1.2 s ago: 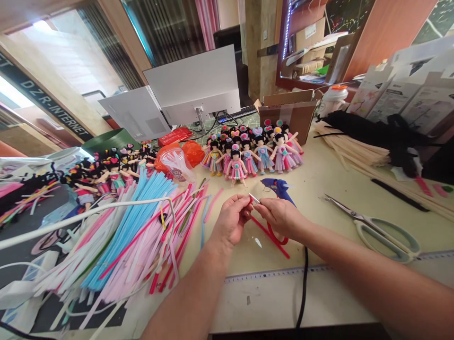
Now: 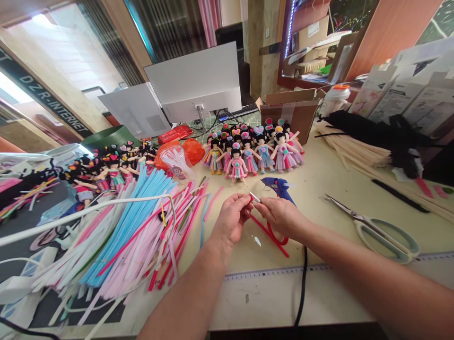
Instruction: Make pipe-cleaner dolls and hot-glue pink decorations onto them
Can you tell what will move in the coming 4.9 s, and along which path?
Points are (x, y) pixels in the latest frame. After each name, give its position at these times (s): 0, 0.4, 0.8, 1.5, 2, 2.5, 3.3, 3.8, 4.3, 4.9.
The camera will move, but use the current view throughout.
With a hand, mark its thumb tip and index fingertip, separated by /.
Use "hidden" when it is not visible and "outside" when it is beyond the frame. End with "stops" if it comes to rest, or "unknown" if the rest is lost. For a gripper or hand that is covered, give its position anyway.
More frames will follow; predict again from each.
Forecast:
red-handled scissors: (270, 221) (270, 221) (270, 221) (270, 221) (270, 221) (270, 221) (272, 225) (314, 241) (338, 243) (345, 232)
small pink pipe-cleaner coil: (251, 199) (251, 199) (251, 198) (251, 199) (251, 199) (251, 199) (249, 196) (244, 192) (253, 196) (254, 198)
left hand: (253, 197)/(249, 201) (253, 197)/(250, 201) (254, 196)/(250, 202) (254, 196)/(250, 202) (254, 196)/(250, 202) (254, 196)/(250, 202) (251, 194)/(247, 199) (247, 193)/(241, 193) (255, 198)/(250, 197) (260, 198)/(253, 199)
right hand: (256, 205)/(265, 216) (255, 206)/(265, 217) (256, 206)/(264, 217) (255, 206)/(265, 216) (255, 206)/(265, 216) (255, 207)/(265, 216) (256, 204)/(265, 215) (280, 221)/(296, 230) (293, 205)/(291, 211) (255, 198)/(256, 200)

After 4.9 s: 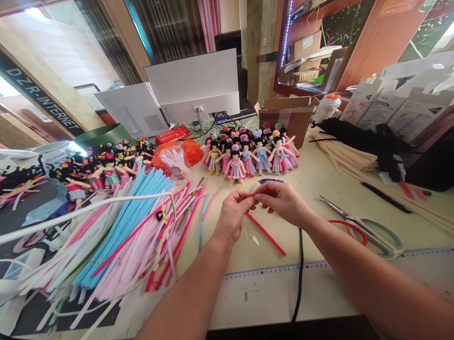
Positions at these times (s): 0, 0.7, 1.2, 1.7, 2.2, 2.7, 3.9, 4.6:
pale green scissors: (363, 228) (363, 228) (363, 228) (363, 228) (363, 228) (368, 230) (293, 257) (289, 249)
small pink pipe-cleaner coil: (254, 197) (255, 198) (253, 196) (256, 196) (253, 194) (249, 195) (256, 210) (255, 210)
left hand: (259, 197)/(252, 198) (258, 198)/(252, 198) (256, 196)/(251, 198) (261, 198)/(256, 195) (255, 197)/(252, 196) (249, 196)/(245, 196) (258, 210)/(255, 210) (258, 215)/(257, 212)
right hand: (255, 197)/(255, 200) (254, 197)/(257, 201) (254, 196)/(255, 197) (255, 195)/(258, 200) (354, 220)/(346, 214) (382, 240)/(368, 222) (282, 267)/(272, 233) (276, 260)/(269, 232)

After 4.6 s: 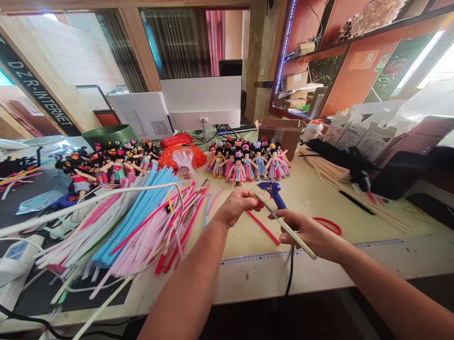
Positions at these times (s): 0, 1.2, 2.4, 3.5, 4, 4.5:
pale green scissors: (285, 226) (339, 212) (342, 218) stops
hot-pink pipe cleaner: (262, 227) (262, 227) (258, 215) hidden hidden hidden
small pink pipe-cleaner coil: (258, 201) (255, 198) (236, 204) stops
left hand: (260, 204)/(259, 203) (257, 197)/(255, 200) (241, 197)/(238, 206) (216, 205)/(218, 203) (212, 202)/(216, 200) (232, 190)/(235, 189)
right hand: (274, 239)/(267, 221) (339, 213)/(338, 212) (259, 212)/(260, 210) (253, 212)/(259, 217) (264, 200)/(262, 205) (260, 215)/(255, 217)

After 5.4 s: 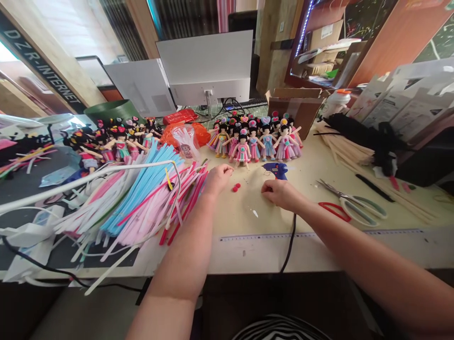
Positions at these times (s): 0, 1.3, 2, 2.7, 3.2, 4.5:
right hand: (268, 194)/(264, 196) (279, 223)/(280, 228) (281, 225)/(279, 229) (289, 207)/(286, 211) (290, 212)/(289, 216) (316, 161)/(324, 164)

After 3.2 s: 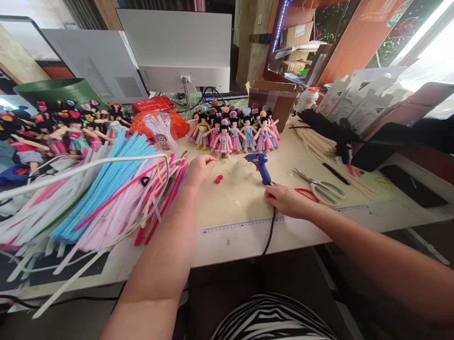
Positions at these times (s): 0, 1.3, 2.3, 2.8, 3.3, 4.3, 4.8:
blue hot glue gun: (260, 163) (260, 163) (260, 163) (260, 163) (259, 170) (262, 159) (263, 149)
pipe-cleaner doll in pink striped dress: (223, 140) (223, 140) (223, 140) (223, 140) (223, 140) (209, 141) (202, 142)
left hand: (214, 162)/(217, 162) (212, 164)/(215, 167) (209, 165)/(214, 167) (214, 171)/(216, 176) (215, 157)/(214, 152) (215, 143)/(206, 145) (209, 141)/(202, 146)
right hand: (270, 200)/(270, 204) (293, 149)/(300, 153) (278, 79)/(280, 77) (273, 139)/(270, 134) (255, 179)/(252, 164) (253, 172)/(257, 172) (254, 161)/(248, 162)

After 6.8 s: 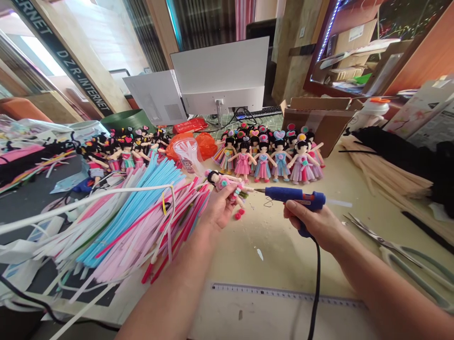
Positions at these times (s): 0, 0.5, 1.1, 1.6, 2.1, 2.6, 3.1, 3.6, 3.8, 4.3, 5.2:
blue hot glue gun: (300, 198) (300, 198) (301, 199) (300, 199) (301, 198) (301, 198) (303, 197) (280, 213) stops
left hand: (240, 183)/(231, 185) (240, 182)/(231, 186) (239, 181)/(234, 184) (239, 181)/(233, 185) (239, 181)/(235, 184) (238, 181)/(235, 183) (236, 180)/(230, 184) (224, 179)/(226, 182) (226, 180)/(228, 182) (233, 182)/(235, 183) (234, 183)/(238, 183)
right hand: (282, 202)/(287, 218) (283, 201)/(288, 218) (282, 201)/(289, 218) (282, 202)/(290, 219) (282, 202)/(291, 218) (283, 202)/(290, 218) (285, 200)/(292, 217) (269, 216)/(276, 230) (270, 215)/(276, 229) (271, 217)/(279, 231) (270, 217)/(280, 231)

